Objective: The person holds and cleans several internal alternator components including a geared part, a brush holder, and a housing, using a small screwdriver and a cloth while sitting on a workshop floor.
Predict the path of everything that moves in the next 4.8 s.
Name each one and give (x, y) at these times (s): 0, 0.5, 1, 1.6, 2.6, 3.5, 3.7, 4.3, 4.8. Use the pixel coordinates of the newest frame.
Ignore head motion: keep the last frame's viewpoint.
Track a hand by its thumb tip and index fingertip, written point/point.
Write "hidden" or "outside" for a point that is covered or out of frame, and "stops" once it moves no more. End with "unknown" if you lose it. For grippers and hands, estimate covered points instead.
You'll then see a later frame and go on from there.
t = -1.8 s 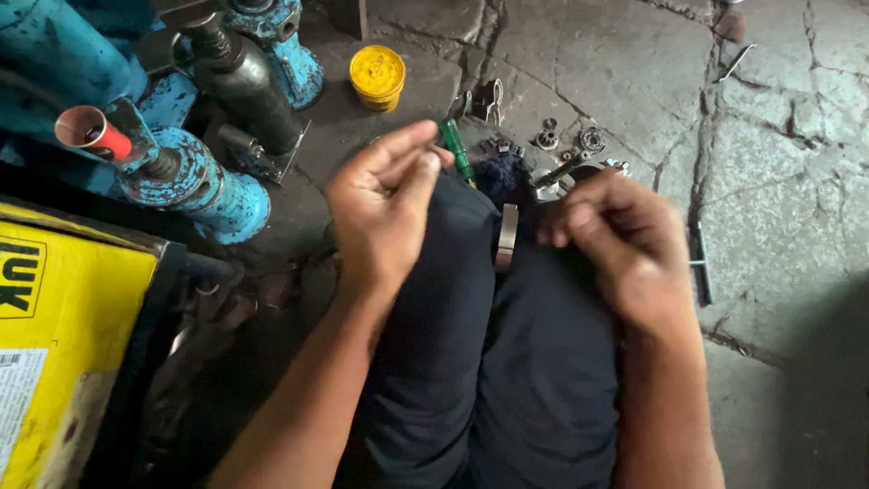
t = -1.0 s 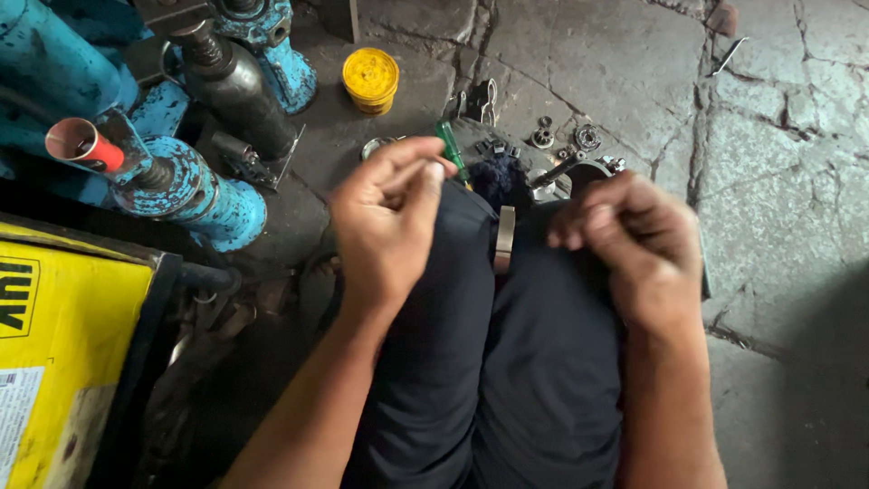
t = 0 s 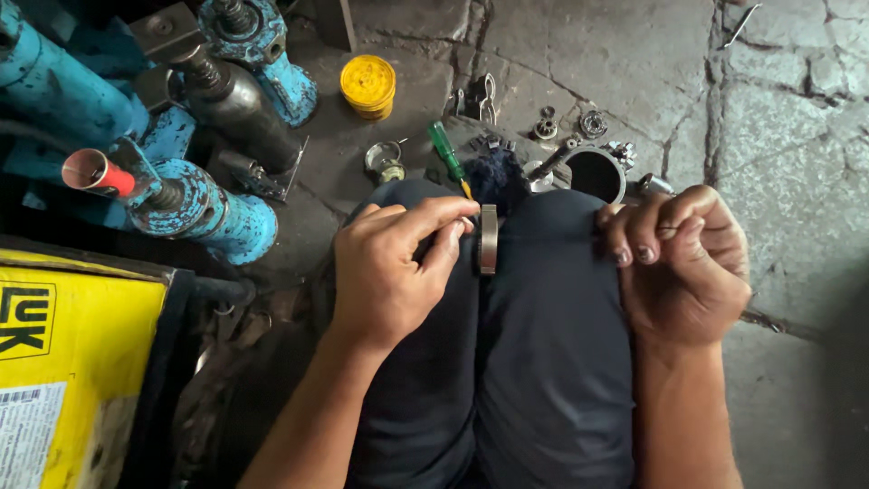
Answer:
thin wire: (546, 234) (557, 227) (482, 220) (490, 210) (511, 225) (500, 222) (483, 222) (500, 214) (474, 217)
left hand: (458, 222)/(469, 207) (466, 219)/(477, 203) (426, 201)/(435, 180) (432, 203)/(458, 204) (410, 210)/(436, 214) (416, 208)/(448, 212) (416, 208)/(453, 213) (410, 208)/(439, 201) (382, 191)/(391, 162)
right hand: (701, 223)/(675, 253) (701, 224)/(673, 246) (571, 213)/(578, 215) (540, 217)/(555, 215) (562, 231)/(576, 233) (547, 225)/(559, 225) (521, 241)/(533, 235) (563, 213)/(563, 216) (572, 225)/(571, 232)

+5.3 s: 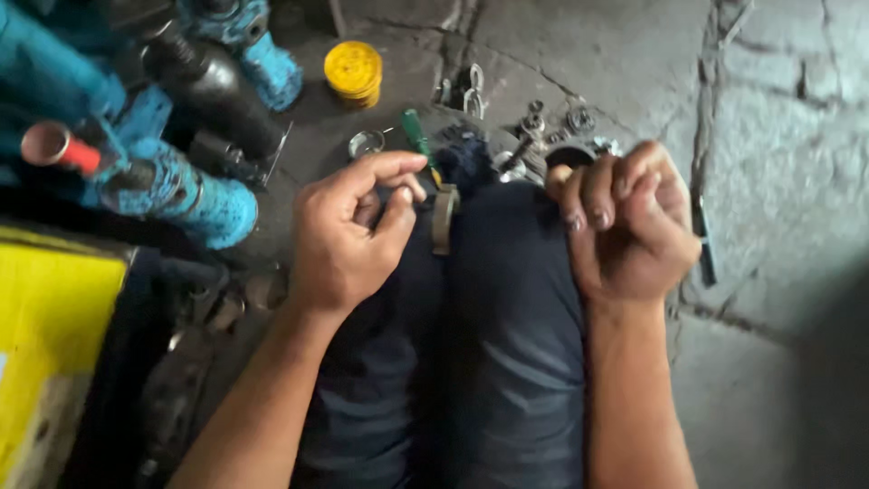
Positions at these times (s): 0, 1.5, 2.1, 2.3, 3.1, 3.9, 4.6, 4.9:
thin wire: (496, 206) (504, 204) (492, 217) (484, 206) (472, 201) (471, 202) (489, 197) (500, 192)
left hand: (404, 189)/(415, 156) (414, 194)/(423, 163) (416, 186)/(421, 171) (408, 182)/(414, 164) (451, 208)/(450, 193) (448, 209)/(450, 194) (447, 205)/(442, 196) (443, 209)/(438, 205)
right hand: (662, 177)/(630, 201) (677, 158)/(655, 184) (638, 180)/(615, 204) (537, 186)/(539, 200) (494, 215)/(502, 207) (494, 210)/(500, 209) (520, 190)/(522, 181) (556, 181)/(557, 174)

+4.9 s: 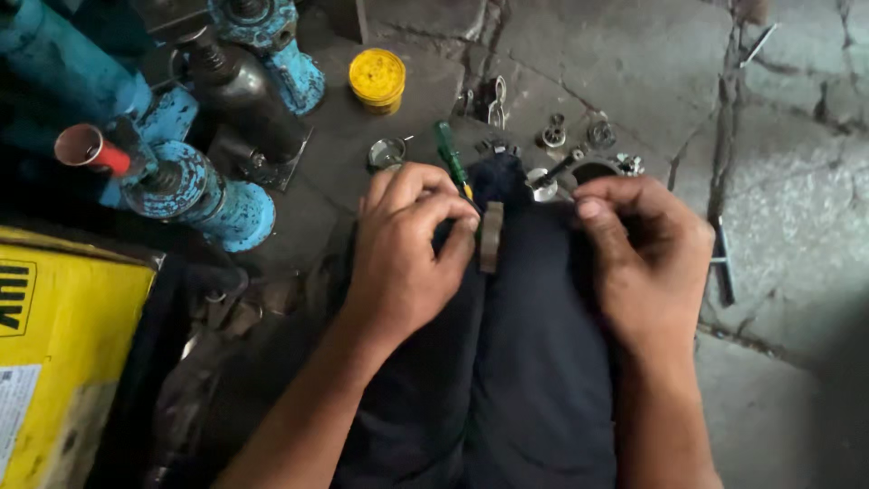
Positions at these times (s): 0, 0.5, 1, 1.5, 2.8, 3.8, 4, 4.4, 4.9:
thin wire: (530, 211) (514, 229) (522, 221) (492, 212) (532, 207) (477, 215) (471, 215) (519, 217) (511, 210)
left hand: (471, 223)/(468, 219) (472, 227)/(469, 222) (478, 221)/(475, 217) (468, 194)/(451, 192) (489, 218)/(479, 216) (455, 179)/(439, 182) (443, 175)/(429, 181) (462, 200)/(448, 196) (456, 206)/(445, 200)
right hand: (585, 203)/(586, 196) (563, 239)/(577, 202) (558, 221)/(568, 216) (547, 216)/(549, 209) (582, 183)/(587, 189) (528, 225)/(534, 216) (519, 233)/(525, 225) (555, 216)/(564, 212) (558, 214)/(565, 209)

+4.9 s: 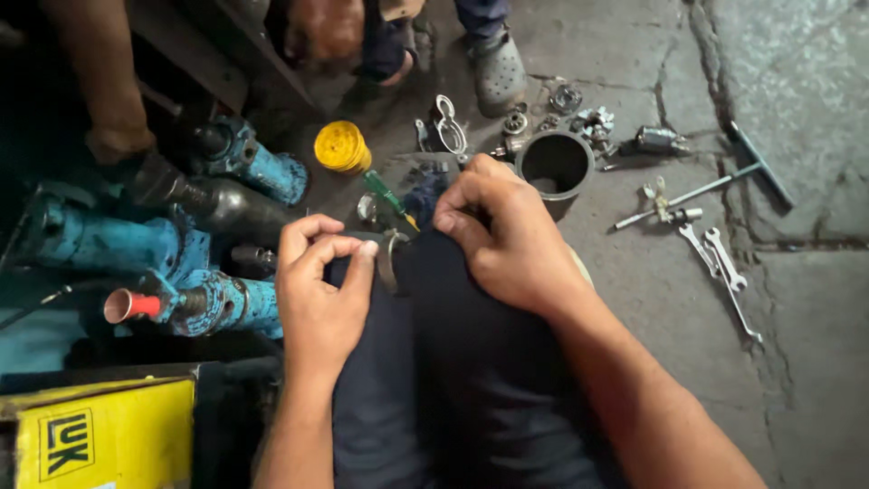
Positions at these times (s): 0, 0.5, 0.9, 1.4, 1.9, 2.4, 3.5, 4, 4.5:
thin wire: (410, 235) (412, 241) (409, 237) (373, 242) (445, 235) (379, 264) (432, 233) (434, 240) (424, 255)
left hand: (370, 248)/(359, 248) (371, 252)/(361, 249) (366, 247)/(354, 251) (332, 241)/(326, 243) (403, 256)/(392, 258) (336, 247)/(328, 250) (390, 248)/(380, 248) (400, 255)/(389, 253) (387, 269)/(373, 271)
right hand: (444, 223)/(447, 217) (444, 226)/(448, 219) (441, 218)/(448, 213) (425, 236)/(429, 243) (485, 198)/(488, 202) (431, 241)/(433, 236) (470, 197)/(471, 203) (471, 221)/(474, 230) (461, 240)/(467, 241)

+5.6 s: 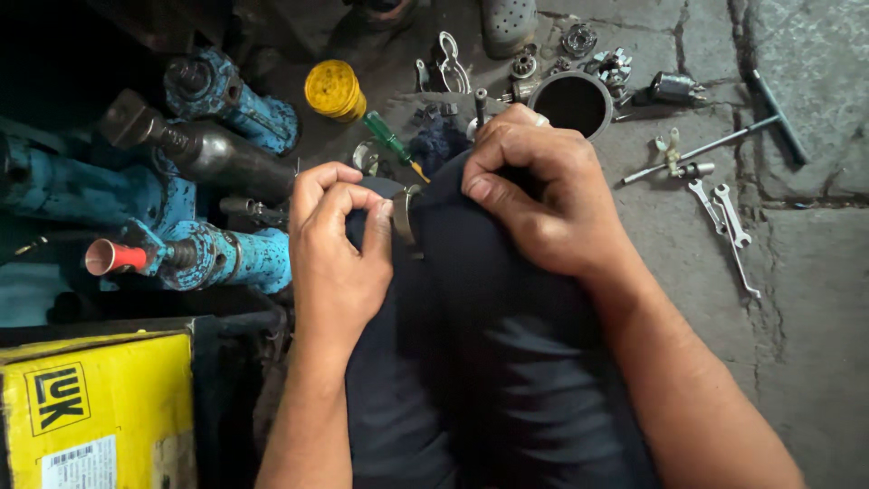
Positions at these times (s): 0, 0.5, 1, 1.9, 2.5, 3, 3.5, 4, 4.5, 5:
thin wire: (432, 201) (435, 192) (427, 189) (453, 169) (377, 203) (383, 204) (453, 172) (381, 205) (389, 210) (381, 223)
left hand: (386, 207)/(375, 206) (388, 208)/(374, 209) (371, 201)/(358, 205) (408, 203)/(390, 198) (326, 190)/(324, 199) (338, 194)/(332, 196) (405, 200)/(392, 197) (322, 191)/(323, 196) (332, 205)/(328, 210) (328, 216)/(329, 222)
right hand: (472, 185)/(480, 185) (473, 170)/(483, 164) (467, 164)/(472, 160) (493, 128)/(500, 133) (432, 191)/(432, 176) (445, 185)/(444, 179) (508, 119)/(517, 145) (440, 202)/(444, 191) (453, 202)/(452, 189) (449, 209)/(447, 199)

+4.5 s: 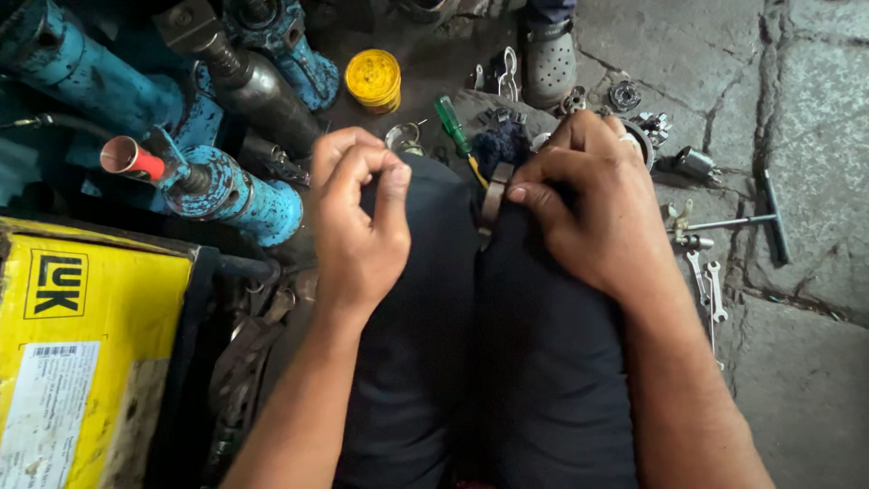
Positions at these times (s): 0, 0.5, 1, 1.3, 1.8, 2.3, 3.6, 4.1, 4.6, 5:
thin wire: (456, 185) (443, 195) (497, 184) (466, 186) (467, 192) (465, 194) (491, 196) (474, 196) (445, 187) (523, 174)
left hand: (404, 165)/(396, 169) (393, 175)/(390, 182) (428, 180)/(419, 179) (409, 190)/(401, 194) (406, 189)/(398, 189) (414, 185)/(406, 189) (433, 186)/(420, 183) (416, 189)/(406, 190) (385, 169)/(383, 163) (462, 191)/(451, 182)
right hand: (518, 193)/(522, 181) (511, 199)/(513, 189) (546, 174)/(556, 169) (541, 183)/(549, 181) (531, 189)/(541, 183) (530, 192)/(543, 187) (539, 199)/(554, 196) (528, 198)/(546, 195) (510, 184)/(518, 173) (575, 147)/(585, 166)

